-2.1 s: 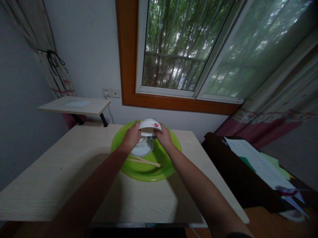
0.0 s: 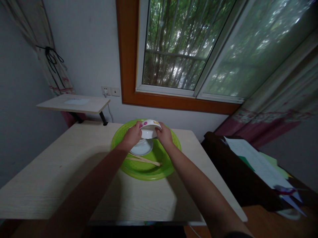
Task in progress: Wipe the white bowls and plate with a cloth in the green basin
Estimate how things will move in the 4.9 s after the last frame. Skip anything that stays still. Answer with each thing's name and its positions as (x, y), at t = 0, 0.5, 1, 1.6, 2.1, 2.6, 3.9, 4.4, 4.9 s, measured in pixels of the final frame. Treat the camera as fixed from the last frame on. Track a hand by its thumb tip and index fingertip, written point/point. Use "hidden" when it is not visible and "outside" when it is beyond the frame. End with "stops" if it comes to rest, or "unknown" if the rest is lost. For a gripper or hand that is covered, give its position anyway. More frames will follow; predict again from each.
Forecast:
white bowl with pink and yellow pattern: (150, 129) (150, 131) (154, 130) (151, 135) (154, 131) (149, 137) (149, 139) (150, 134) (149, 138)
grey-blue cloth: (153, 118) (153, 118) (152, 118) (151, 119) (160, 117) (148, 122) (151, 124) (154, 121) (151, 123)
left hand: (139, 130)/(141, 124) (140, 131)/(142, 125) (146, 133)/(145, 124) (141, 134)/(145, 126) (146, 133)/(146, 123) (142, 134)/(147, 126) stops
right hand: (157, 129)/(155, 123) (159, 128)/(155, 121) (161, 125)/(160, 122) (157, 128)/(153, 121) (161, 125)/(160, 120) (156, 130)/(150, 124) (154, 129)/(153, 126) stops

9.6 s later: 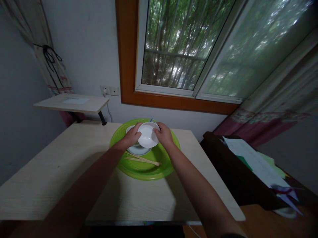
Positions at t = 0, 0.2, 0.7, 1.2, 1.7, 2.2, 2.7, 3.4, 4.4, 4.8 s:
white bowl with pink and yellow pattern: (148, 135) (148, 136) (149, 137) (149, 133) (148, 138) (150, 132) (147, 132) (148, 133) (159, 143) (159, 150)
grey-blue cloth: (152, 120) (151, 121) (150, 121) (150, 122) (151, 123) (154, 122) (157, 121) (158, 125) (158, 131) (156, 138)
left hand: (140, 134)/(144, 125) (140, 134)/(145, 126) (142, 131)/(146, 126) (140, 135)/(145, 122) (140, 136)/(148, 125) (142, 133)/(144, 124) (140, 125)/(142, 125) (140, 125)/(142, 125) (138, 124)/(140, 127) (145, 135)/(145, 137)
right hand: (155, 129)/(153, 124) (155, 129)/(153, 125) (154, 128)/(153, 125) (157, 127)/(156, 125) (154, 129)/(152, 126) (157, 127)/(156, 126) (156, 124)/(156, 122) (156, 127)/(155, 126) (162, 133)/(159, 131) (159, 140)/(157, 140)

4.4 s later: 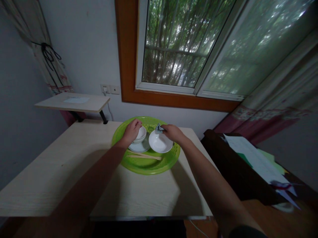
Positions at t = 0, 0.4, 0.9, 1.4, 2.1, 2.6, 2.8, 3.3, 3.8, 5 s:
white bowl with pink and yellow pattern: (160, 141) (161, 148) (160, 152) (161, 144) (159, 137) stops
grey-blue cloth: (159, 130) (157, 136) (153, 140) (157, 133) (160, 127) (160, 127) (159, 130) (152, 135) (148, 153) (153, 152)
left hand: (140, 123)/(142, 125) (147, 134)/(146, 136) (148, 150)/(145, 149) (145, 154)/(142, 154) (141, 154)/(139, 155) (135, 155)/(134, 156) (135, 155)/(134, 156) (134, 155)/(135, 156) (136, 154)/(135, 154) (138, 138)/(136, 133)
right hand: (163, 131)/(160, 129) (160, 139)/(158, 138) (158, 144)/(154, 144) (161, 135)/(158, 134) (164, 129)/(162, 127) (164, 129)/(163, 129) (163, 131)/(163, 132) (155, 135)/(152, 134) (152, 151)/(148, 153) (151, 146)/(145, 147)

